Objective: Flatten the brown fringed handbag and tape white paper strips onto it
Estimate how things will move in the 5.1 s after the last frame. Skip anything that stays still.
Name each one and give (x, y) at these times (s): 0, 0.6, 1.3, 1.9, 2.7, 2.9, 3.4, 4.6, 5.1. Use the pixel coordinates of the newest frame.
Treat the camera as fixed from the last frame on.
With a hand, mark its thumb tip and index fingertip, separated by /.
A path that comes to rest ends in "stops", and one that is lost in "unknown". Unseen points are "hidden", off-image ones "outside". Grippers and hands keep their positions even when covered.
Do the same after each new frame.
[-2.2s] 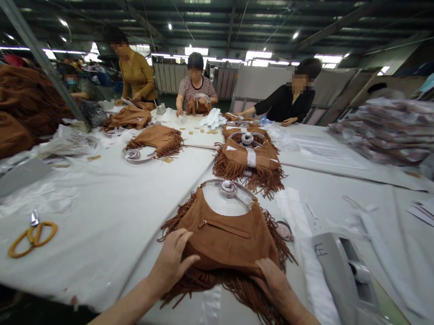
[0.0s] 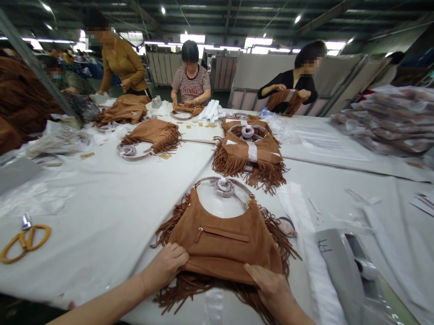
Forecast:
left hand: (184, 261)/(186, 265) (202, 283)/(201, 251) (215, 282)/(221, 272) (194, 272)/(195, 274) (201, 243)/(194, 246) (202, 242)/(195, 245) (203, 243)/(204, 239) (195, 238)/(200, 222) (186, 210)/(184, 209)
right hand: (266, 281)/(246, 266) (265, 279)/(247, 264) (245, 289)/(233, 272) (266, 287)/(255, 284) (252, 253)/(254, 258) (251, 251)/(255, 261) (248, 252)/(253, 262) (234, 241)/(235, 233) (213, 247)/(212, 233)

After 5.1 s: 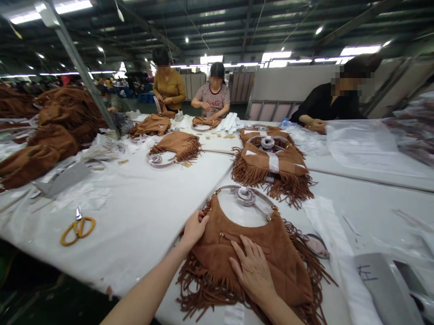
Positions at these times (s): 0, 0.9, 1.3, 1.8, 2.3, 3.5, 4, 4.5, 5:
left hand: (207, 217)/(205, 216) (208, 220)/(202, 217) (238, 251)/(237, 256) (233, 254)/(230, 258) (234, 255)/(232, 258) outside (221, 292)/(218, 286) (185, 288)/(194, 288) (240, 277)/(253, 258)
right hand: (234, 257)/(232, 242) (233, 255)/(232, 240) (234, 260)/(234, 244) (260, 262)/(254, 253) (254, 262)/(253, 256) (235, 255)/(241, 254) (234, 255)/(239, 252) (235, 256)/(239, 253) (243, 259)/(239, 253)

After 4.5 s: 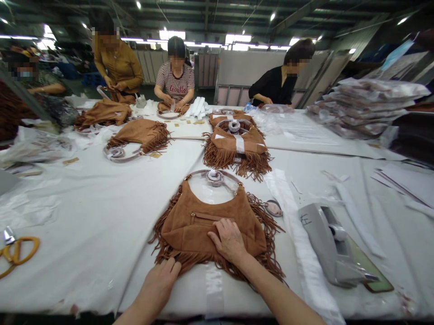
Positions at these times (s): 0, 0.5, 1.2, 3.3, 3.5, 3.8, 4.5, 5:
folded white paper strip: (357, 218) (357, 218) (357, 218) (397, 236) (324, 172) (213, 212) (216, 215) (210, 225)
left hand: (166, 273)/(176, 271) (216, 249)/(226, 229) (214, 251)/(221, 231) unknown
right hand: (211, 232)/(215, 229) (219, 233)/(215, 229) (258, 277)/(236, 259) (391, 223)/(386, 224) (342, 200)/(342, 192) (244, 214)/(238, 211) (233, 218)/(229, 216) (229, 225)/(224, 222)

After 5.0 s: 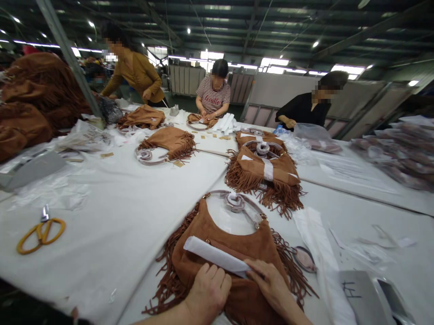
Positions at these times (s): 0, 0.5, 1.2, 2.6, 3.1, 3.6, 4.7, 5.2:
brown fringed handbag: (227, 266) (228, 261) (228, 263) (229, 256) (229, 257) (227, 261) (229, 267) (229, 266)
folded white paper strip: (222, 259) (233, 272) (233, 277) (193, 256) (193, 255) (190, 255) (275, 294) (275, 294)
long translucent white paper strip: outside outside outside outside (231, 223) (237, 201) (229, 252) (227, 256)
left hand: (227, 283)/(226, 282) (230, 284)/(230, 277) (228, 280)/(227, 280) (225, 275)/(231, 273) (226, 276)/(234, 274) (223, 282)/(233, 274) (214, 287)/(232, 283) (210, 302)/(229, 293)
right hand: (247, 269)/(241, 262) (247, 273)/(243, 280) (244, 272)/(246, 281) (249, 242)/(247, 240) (234, 217)/(236, 219) (241, 205)/(242, 209) (238, 294)/(226, 285) (239, 309)/(226, 296)

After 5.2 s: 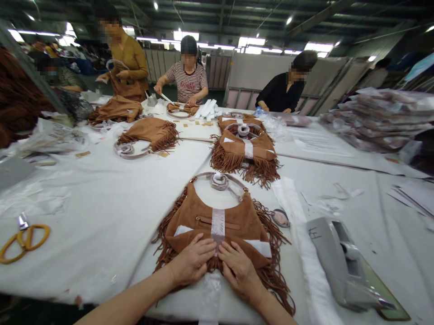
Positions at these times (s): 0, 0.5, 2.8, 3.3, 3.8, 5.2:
long translucent white paper strip: (218, 227) (219, 231) (218, 247) (219, 244) (219, 240) (219, 223)
right hand: (228, 263)/(217, 255) (231, 288)/(222, 277) unknown

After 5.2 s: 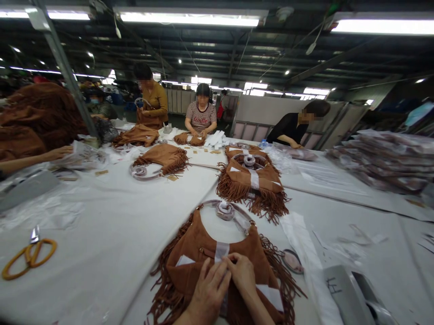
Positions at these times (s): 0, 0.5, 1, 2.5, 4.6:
left hand: (221, 283)/(230, 271) (233, 309)/(229, 269) stops
right hand: (226, 255)/(225, 260) (227, 252)/(225, 260) (224, 259)/(217, 245) (235, 226)/(231, 219) outside

